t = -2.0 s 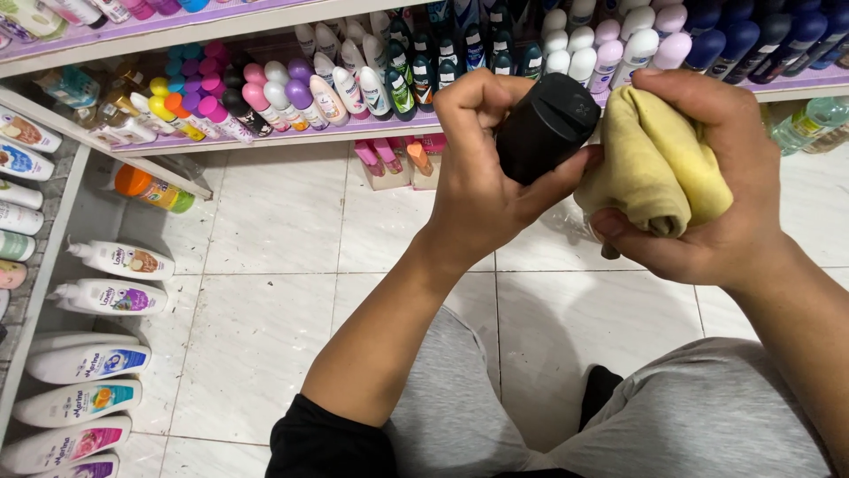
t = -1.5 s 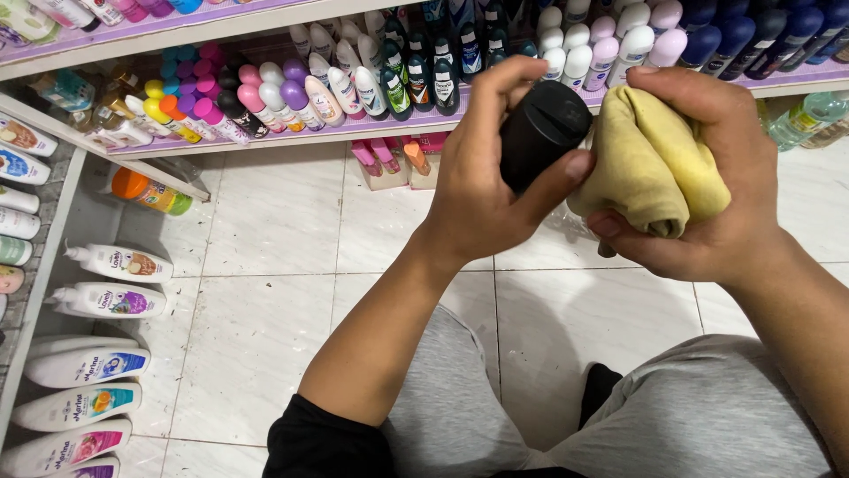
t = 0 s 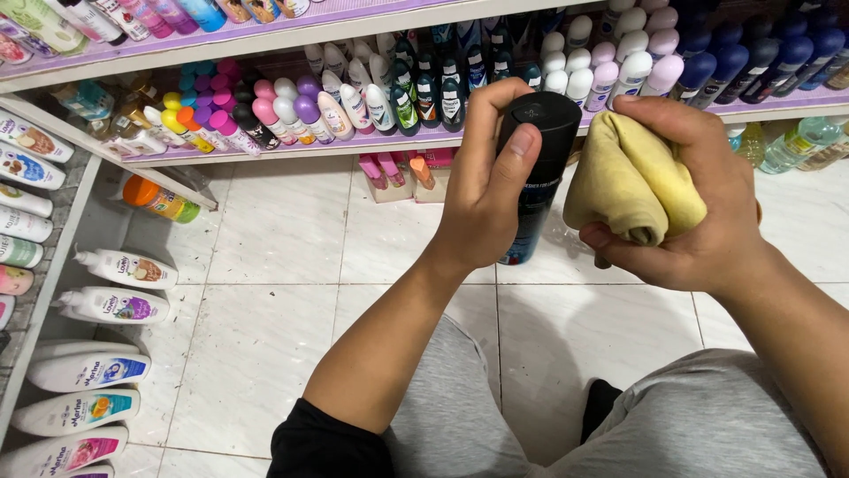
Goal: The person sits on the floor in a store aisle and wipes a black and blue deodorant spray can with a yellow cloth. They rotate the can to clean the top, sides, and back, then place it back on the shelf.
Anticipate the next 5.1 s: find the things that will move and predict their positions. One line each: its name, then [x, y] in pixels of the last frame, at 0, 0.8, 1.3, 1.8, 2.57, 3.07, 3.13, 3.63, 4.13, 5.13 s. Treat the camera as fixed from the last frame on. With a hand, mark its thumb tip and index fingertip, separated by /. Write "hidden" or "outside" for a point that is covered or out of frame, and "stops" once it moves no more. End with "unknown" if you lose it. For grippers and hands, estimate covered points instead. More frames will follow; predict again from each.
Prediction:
black and blue deodorant spray can: [533, 179] [492, 169] [514, 145] [504, 164] [514, 176] [520, 174] [522, 171] [554, 136] outside outside
yellow cloth: [633, 179] [595, 197] [533, 224] [596, 199] [585, 191] [588, 194] [587, 195] [685, 100] outside outside
left hand: [525, 130]/[535, 100] [467, 101]/[486, 96] [473, 101]/[534, 93] [453, 93]/[513, 87] [465, 98]/[538, 93] [499, 110]/[521, 86] [498, 108]/[532, 82] [526, 90]/[550, 11] unknown
right hand: [587, 236]/[636, 107] [575, 238]/[583, 147] [544, 249]/[519, 188] [572, 248]/[608, 125] [557, 241]/[585, 124] [557, 242]/[588, 126] [557, 241]/[586, 126] [680, 115]/[716, 2] unknown

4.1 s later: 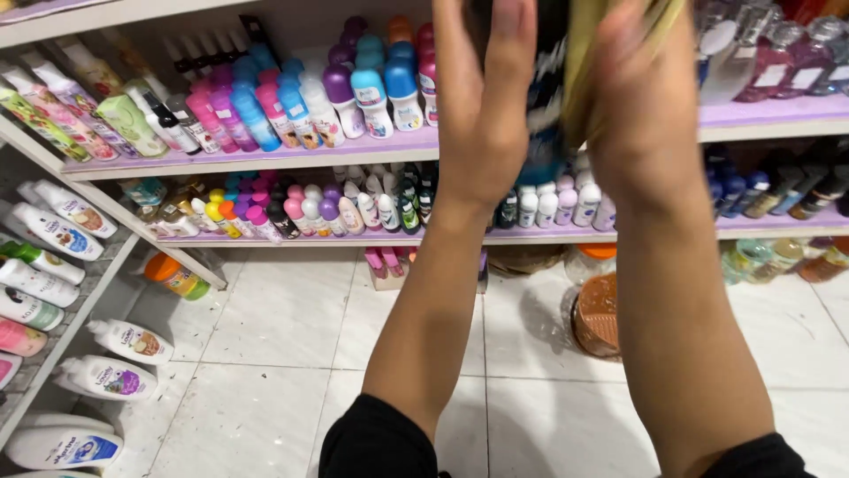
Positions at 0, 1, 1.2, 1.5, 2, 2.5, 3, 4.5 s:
black and blue deodorant spray can: [544, 86] [449, 90] [440, 81] [442, 113] [480, 121] [466, 130] [454, 111] [468, 100]
yellow cloth: [604, 60] [513, 101] [523, 85] [515, 103] [525, 145] [617, 103] [605, 128] [606, 111]
left hand: [496, 18]/outside [405, 41]/[392, 4] [448, 99]/[438, 34] [464, 145]/[453, 65] [500, 147]/[493, 83] [494, 167]/[495, 99] [457, 150]/[495, 80] [499, 136]/[467, 58]
right hand: [605, 32]/outside [487, 135]/[499, 50] [494, 125]/[519, 29] [487, 142]/[500, 41] [485, 137]/[513, 112] [563, 120]/[584, 46] [538, 126]/[551, 63] [545, 112]/[565, 41]

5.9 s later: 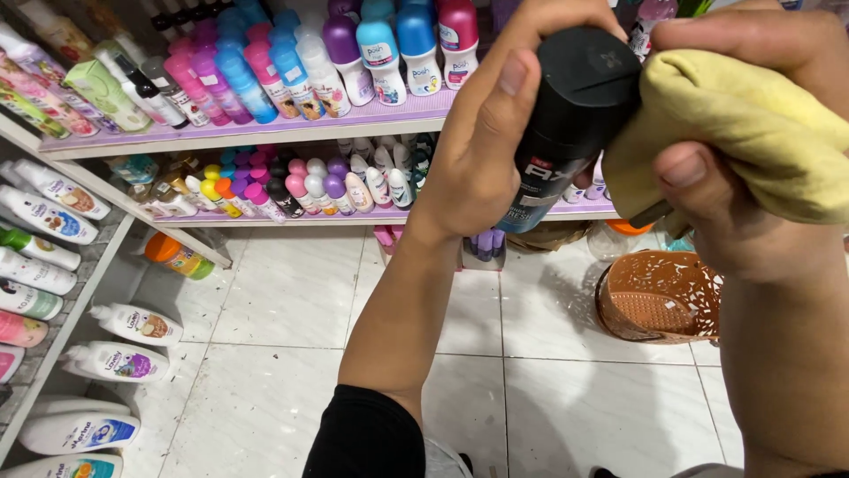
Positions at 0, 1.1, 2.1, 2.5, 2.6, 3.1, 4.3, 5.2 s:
black and blue deodorant spray can: [562, 130] [482, 92] [577, 88] [592, 103] [604, 109] [605, 119] [562, 125] [558, 111]
yellow cloth: [730, 133] [609, 188] [694, 115] [705, 95] [707, 96] [723, 88] [659, 137] [675, 143]
left hand: [527, 57]/[615, 41] [386, 24]/[513, 16] [518, 47]/outside [551, 69]/outside [561, 73]/outside [553, 64]/outside [529, 64]/outside [510, 61]/outside
right hand: [678, 158]/[692, 31] [602, 220]/[566, 125] [694, 219]/[683, 23] [744, 130]/outside [720, 131]/outside [705, 107]/[694, 2] [634, 136]/[618, 97] [629, 151]/[642, 87]

